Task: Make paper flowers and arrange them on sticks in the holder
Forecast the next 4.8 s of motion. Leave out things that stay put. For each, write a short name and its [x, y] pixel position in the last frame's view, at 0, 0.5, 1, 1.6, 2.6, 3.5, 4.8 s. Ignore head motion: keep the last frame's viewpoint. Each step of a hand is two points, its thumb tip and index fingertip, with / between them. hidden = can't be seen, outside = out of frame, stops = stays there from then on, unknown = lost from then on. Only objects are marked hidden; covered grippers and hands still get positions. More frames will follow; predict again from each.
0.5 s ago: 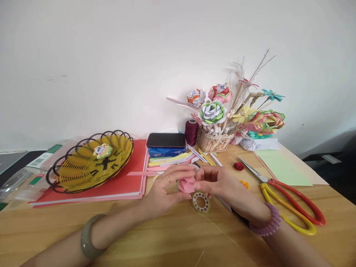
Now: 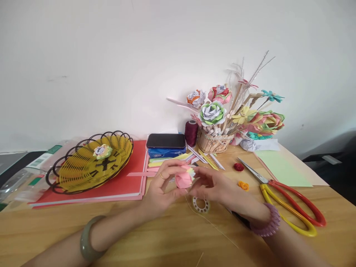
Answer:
pink, green and yellow paper rose: [185, 177] [184, 181] [187, 181] [183, 169] [179, 173] [180, 175] [182, 176]
left hand: [185, 191]/[186, 172] [182, 189]/[181, 167] [175, 167]/[184, 166] [181, 176]/[183, 159] [181, 173]/[183, 164] [183, 183]/[189, 171] [183, 189]/[186, 167]
right hand: [188, 187]/[185, 178] [185, 199]/[185, 169] [197, 186]/[180, 170] [200, 173]/[196, 165] [194, 170]/[197, 181] [191, 175]/[192, 180] [189, 174]/[191, 181]

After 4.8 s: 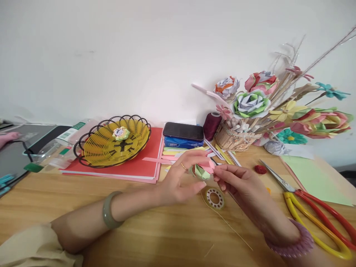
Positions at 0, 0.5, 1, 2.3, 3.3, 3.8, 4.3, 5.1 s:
left hand: [204, 182]/[210, 161] [208, 166]/[210, 163] [208, 177]/[203, 147] [194, 155]/[206, 153] [207, 178]/[213, 156] [211, 187]/[214, 160] [211, 188]/[214, 164] [212, 190]/[212, 164]
right hand: [212, 169]/[212, 176] [220, 180]/[212, 180] [218, 170]/[216, 176] [218, 175]/[215, 172] [215, 170]/[215, 178] [213, 171]/[213, 177] [215, 169]/[211, 174] [215, 173]/[211, 173]

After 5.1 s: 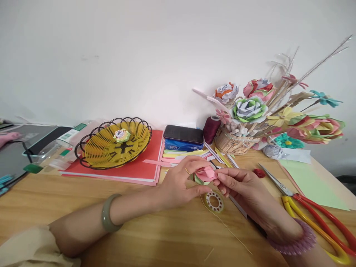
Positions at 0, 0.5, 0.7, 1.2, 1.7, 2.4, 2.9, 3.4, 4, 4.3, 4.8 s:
pink, green and yellow paper rose: [205, 175] [205, 176] [205, 176] [206, 178] [207, 181] [205, 179] [205, 176] [204, 177] [205, 178] [205, 180] [207, 183]
left hand: [212, 193]/[212, 167] [212, 194]/[212, 168] [212, 194]/[212, 168] [214, 198]/[214, 169] [215, 201]/[215, 172] [213, 197]/[215, 171] [212, 192]/[209, 166] [211, 194]/[211, 168] [212, 196]/[212, 169] [213, 198]/[214, 171] [214, 201]/[215, 173]
right hand: [214, 176]/[211, 176] [214, 176]/[211, 179] [212, 175]/[209, 179] [216, 181]/[213, 185] [214, 186]/[214, 185] [211, 182]/[211, 185] [216, 175]/[212, 179] [212, 172]/[212, 185] [215, 179]/[212, 185] [215, 182]/[214, 187] [212, 188]/[216, 191]

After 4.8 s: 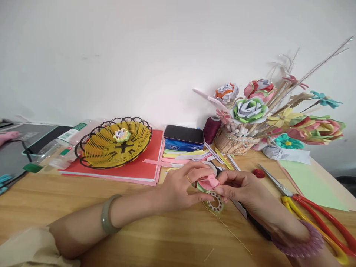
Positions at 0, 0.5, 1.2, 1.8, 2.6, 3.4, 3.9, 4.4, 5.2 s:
pink, green and yellow paper rose: [207, 183] [207, 184] [206, 184] [203, 173] [197, 184] [200, 179] [200, 184] [207, 189] [206, 173]
left hand: [215, 201]/[215, 173] [215, 201]/[215, 174] [214, 202]/[215, 176] [203, 173]/[207, 162] [188, 155]/[212, 181] [190, 157]/[212, 170] [192, 158]/[212, 179] [190, 154]/[207, 176] [207, 176]/[212, 161]
right hand: [213, 188]/[216, 191] [212, 187]/[216, 191] [210, 188]/[213, 193] [222, 169]/[219, 171] [201, 199]/[198, 169] [214, 182]/[213, 177] [210, 181]/[211, 180] [212, 172]/[212, 181] [220, 171]/[219, 177]

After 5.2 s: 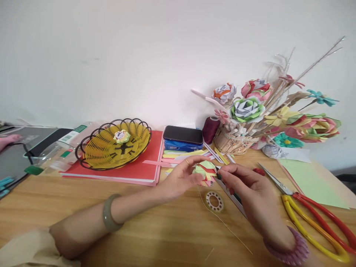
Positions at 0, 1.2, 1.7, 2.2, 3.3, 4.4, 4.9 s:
pink, green and yellow paper rose: [205, 173] [204, 171] [206, 174] [205, 176] [206, 176] [202, 180] [200, 181]
left hand: [206, 175]/[210, 161] [209, 188]/[216, 168] [209, 189]/[217, 178] [208, 190]/[215, 179] [210, 198]/[214, 163] [201, 194]/[212, 174] [201, 194]/[212, 173]
right hand: [219, 170]/[218, 177] [219, 171]/[217, 178] [213, 178]/[214, 183] [213, 179]/[216, 186] [214, 176]/[211, 184] [204, 185]/[205, 191] [205, 186]/[201, 191]

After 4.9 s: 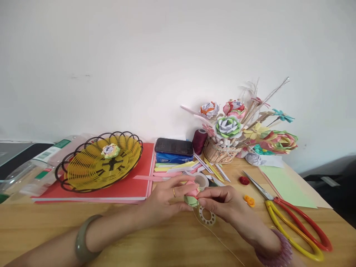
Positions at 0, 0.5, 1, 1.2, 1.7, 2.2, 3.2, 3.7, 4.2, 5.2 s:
pink, green and yellow paper rose: [192, 195] [194, 197] [194, 198] [194, 199] [193, 198] [194, 199] [195, 197] [192, 194] [190, 191] [187, 204]
left hand: [193, 209]/[202, 187] [193, 212]/[198, 187] [193, 212]/[198, 188] [194, 213]/[199, 190] [193, 211]/[198, 187] [193, 212]/[199, 188] [193, 205]/[197, 182] [184, 183]/[193, 174] [182, 194]/[196, 181] [184, 185]/[196, 202]
right hand: [196, 200]/[193, 206] [195, 202]/[194, 206] [195, 203]/[197, 209] [195, 205]/[199, 210] [196, 202]/[195, 209] [194, 206]/[199, 210] [201, 190]/[201, 206] [204, 194]/[200, 186] [201, 194]/[200, 195] [200, 204]/[197, 202]

